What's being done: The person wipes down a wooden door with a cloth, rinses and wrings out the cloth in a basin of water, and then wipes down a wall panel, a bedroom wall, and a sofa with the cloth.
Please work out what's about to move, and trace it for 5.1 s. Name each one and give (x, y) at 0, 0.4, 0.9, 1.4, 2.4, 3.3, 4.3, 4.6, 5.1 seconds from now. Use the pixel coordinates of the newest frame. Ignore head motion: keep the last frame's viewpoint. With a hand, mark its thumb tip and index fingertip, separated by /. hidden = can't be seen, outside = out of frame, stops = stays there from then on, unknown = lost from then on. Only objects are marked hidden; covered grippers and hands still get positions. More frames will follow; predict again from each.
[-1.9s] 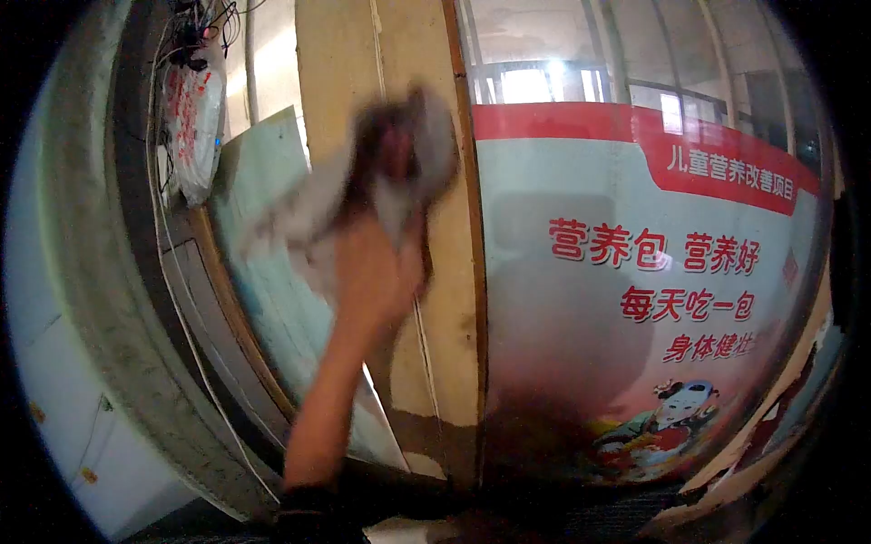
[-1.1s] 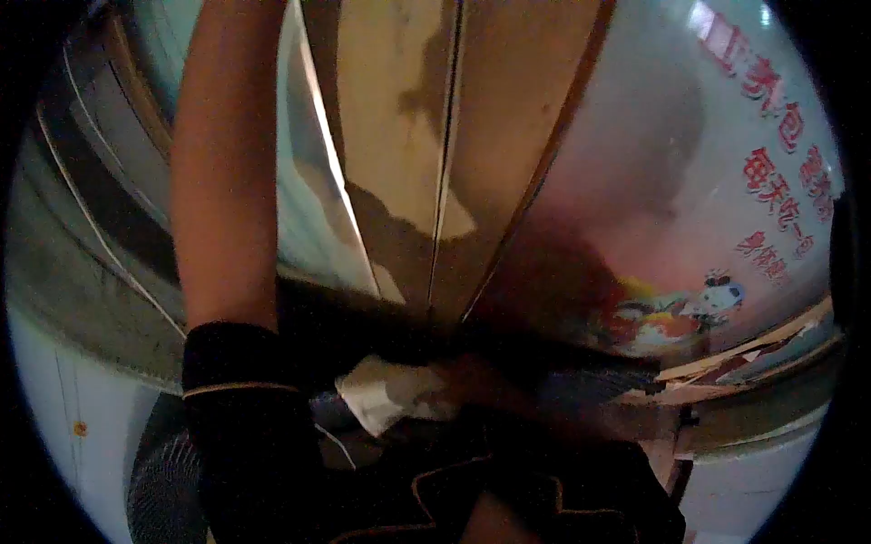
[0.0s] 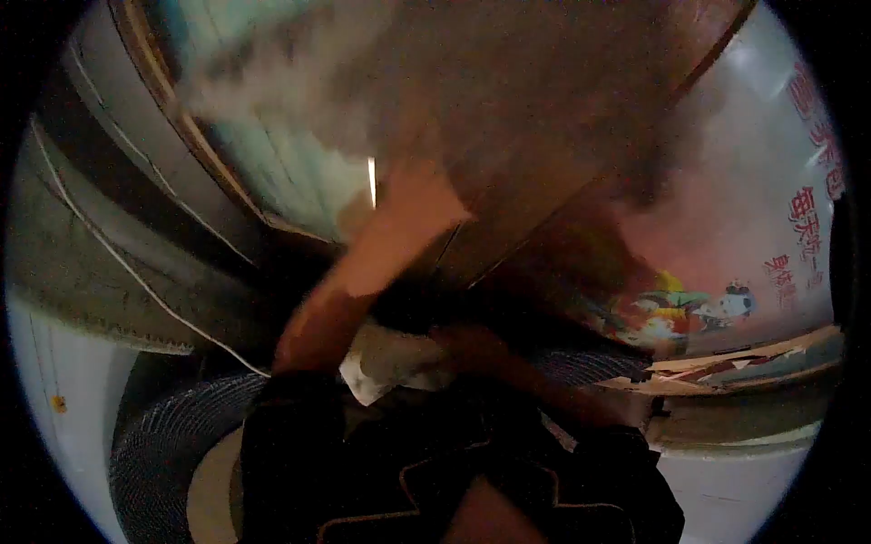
grey cleaning cloth: (463, 82) (490, 70) (330, 48) (267, 217) (345, 211) (335, 211) (269, 195) (259, 205) (268, 221)
left hand: (453, 121)/(442, 67) (480, 118)/(468, 60) (215, 58)/outside (174, 262)/(174, 210) (414, 232)/(398, 207) (371, 212)/(363, 208) (286, 177)/(292, 173) (285, 202)/(278, 195) (286, 233)/(282, 227)
right hand: (431, 365)/(438, 336) (426, 371)/(435, 341) (420, 380)/(432, 344) (424, 372)/(436, 340) (425, 367)/(433, 335) (426, 366)/(427, 329) (444, 366)/(439, 333) (450, 368)/(439, 335) (435, 365)/(428, 331)

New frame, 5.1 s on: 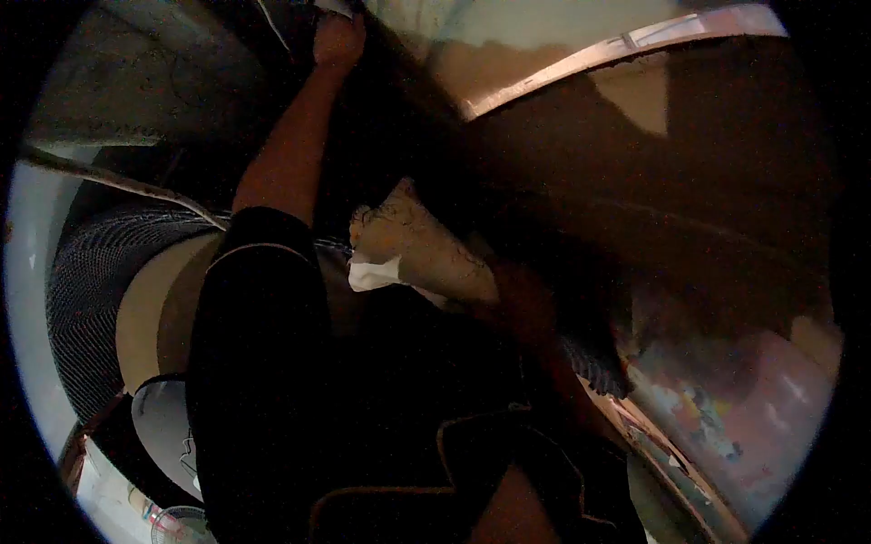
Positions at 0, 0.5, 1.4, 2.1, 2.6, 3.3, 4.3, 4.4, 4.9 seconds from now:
grey cleaning cloth: (333, 7) (407, 51) (441, 179) (358, 88) (313, 0) (341, 20) (480, 211) (482, 221) (558, 307)
left hand: (351, 29)/(349, 20) (423, 92)/(414, 89) (339, 128)/(370, 101) (332, 47)/(337, 43) (345, 4)/(343, 10) (376, 46)/(370, 46) (422, 221)/(435, 189) (442, 230)/(450, 194) (478, 254)/(470, 225)
right hand: (471, 304)/(485, 259) (463, 296)/(488, 253) (459, 302)/(498, 276) (465, 301)/(493, 248) (471, 306)/(486, 258) (467, 302)/(482, 242) (511, 290)/(540, 259) (506, 262)/(539, 251) (578, 333)/(572, 329)

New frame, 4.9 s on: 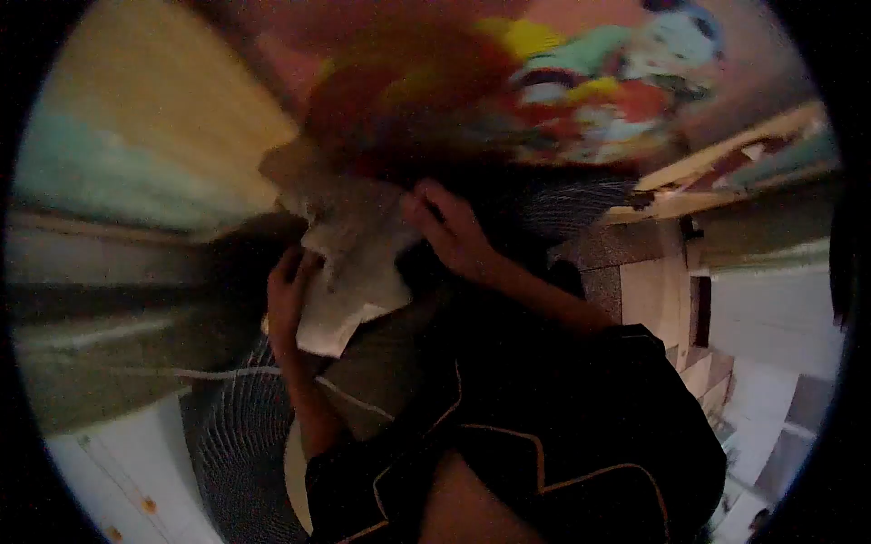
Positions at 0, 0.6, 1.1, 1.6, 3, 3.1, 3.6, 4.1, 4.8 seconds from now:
grey cleaning cloth: (351, 218) (728, 210) (751, 166) (783, 203) (778, 180) (778, 178) (772, 177) (770, 181) (762, 187)
left hand: (310, 256)/(307, 248) (325, 305)/(317, 274) (305, 308)/(290, 290) (743, 180)/(745, 169) (746, 146)/(741, 150) (747, 146)/(744, 149) (739, 142)/(737, 146) (735, 140)/(733, 142) (725, 140)/(730, 132)
right hand: (401, 206)/(408, 209) (742, 214)/(739, 202) (752, 141)/(751, 138) (787, 185)/(785, 178) (772, 137)/(778, 133) (774, 141)/(780, 139) (766, 138)/(770, 134) (770, 139)/(769, 139) (768, 136)/(763, 131)

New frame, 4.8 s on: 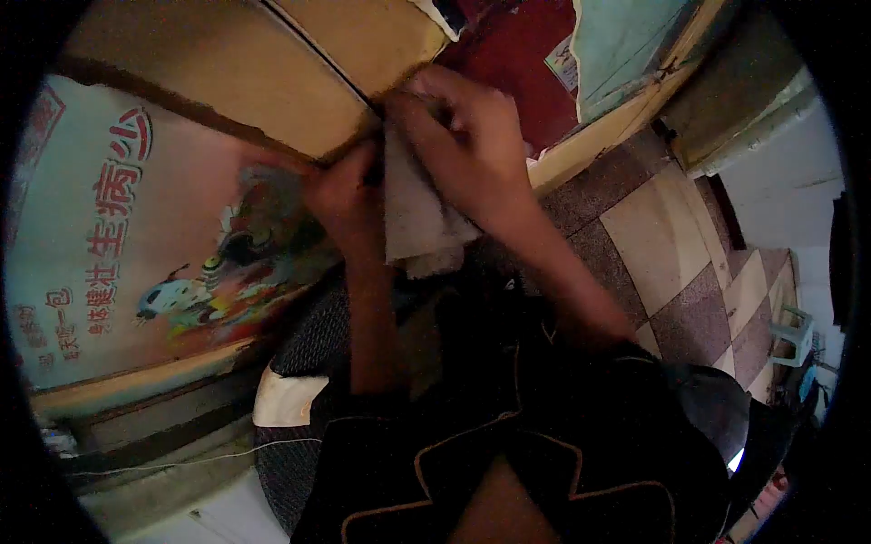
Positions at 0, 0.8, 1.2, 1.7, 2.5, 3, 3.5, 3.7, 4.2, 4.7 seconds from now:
grey cleaning cloth: (419, 207) (411, 206) (366, 200) (409, 189) (405, 174) (560, 242) (589, 275) (566, 307) (558, 312) (516, 287)
left hand: (385, 156)/(377, 144) (374, 171)/(370, 161) (382, 156)/(378, 153) (389, 159)/(383, 164) (392, 152)/(384, 170) (409, 133)/(402, 167) (515, 242)/(496, 201) (561, 282)/(545, 230) (545, 304)/(530, 274) (501, 286)/(479, 275)
right hand: (397, 101)/(397, 98) (396, 98)/(395, 99) (345, 63)/(352, 66) (404, 81)/(405, 86) (445, 67)/(445, 63) (566, 211)/(557, 196) (635, 262)/(611, 236) (586, 264)/(570, 246) (557, 297)/(542, 279) (541, 261)/(536, 241)

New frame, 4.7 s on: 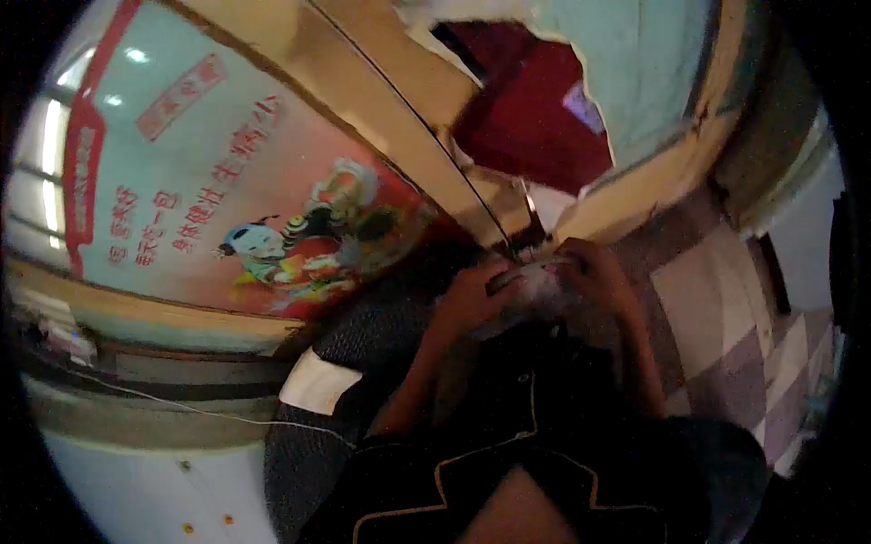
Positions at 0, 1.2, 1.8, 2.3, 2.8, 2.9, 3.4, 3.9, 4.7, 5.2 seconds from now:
grey cleaning cloth: (533, 288) (397, 122) (380, 49) outside outside outside outside outside outside outside
left hand: (519, 284)/(505, 276) (358, 72)/(352, 102) outside/(317, 30) outside outside outside unknown
right hand: (555, 267)/(555, 252) (373, 50)/(390, 56) outside outside outside outside unknown

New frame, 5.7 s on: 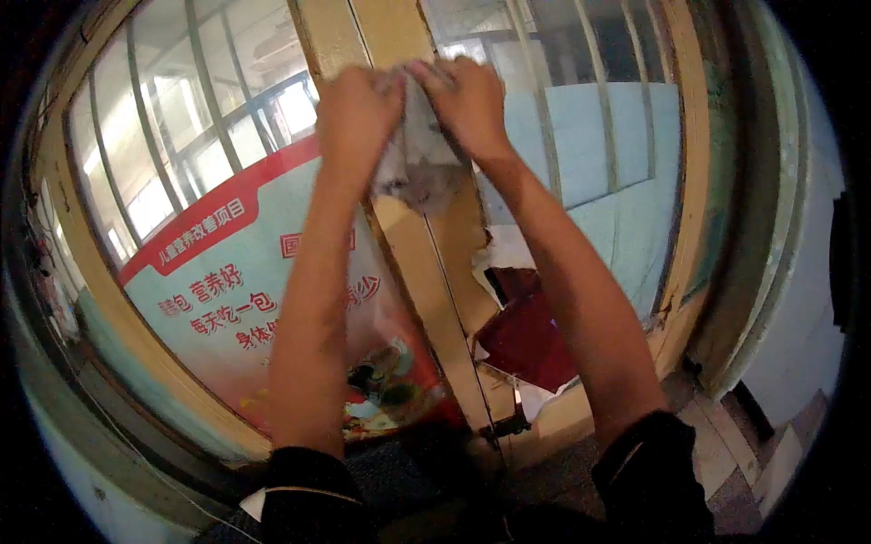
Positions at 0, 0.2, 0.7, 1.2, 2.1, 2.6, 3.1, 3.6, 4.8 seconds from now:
grey cleaning cloth: (416, 147) (457, 229) (498, 354) (510, 400) (592, 359) (590, 259) (609, 305) (645, 412) (698, 241)
left hand: (400, 77)/(376, 88) (438, 177)/(415, 191) (449, 369)/(439, 359) (494, 405)/(501, 383) (513, 410)/(514, 400) (476, 426)/(474, 420) (577, 425)/(576, 412) (632, 393)/(625, 392) (699, 268)/(690, 262)
right hand: (411, 71)/(428, 75) (446, 158)/(467, 157) (535, 357)/(533, 339) (543, 391)/(536, 372) (596, 316)/(598, 315) (582, 195)/(586, 211) (604, 285)/(617, 291) (645, 379)/(651, 378) (698, 209)/(697, 221)

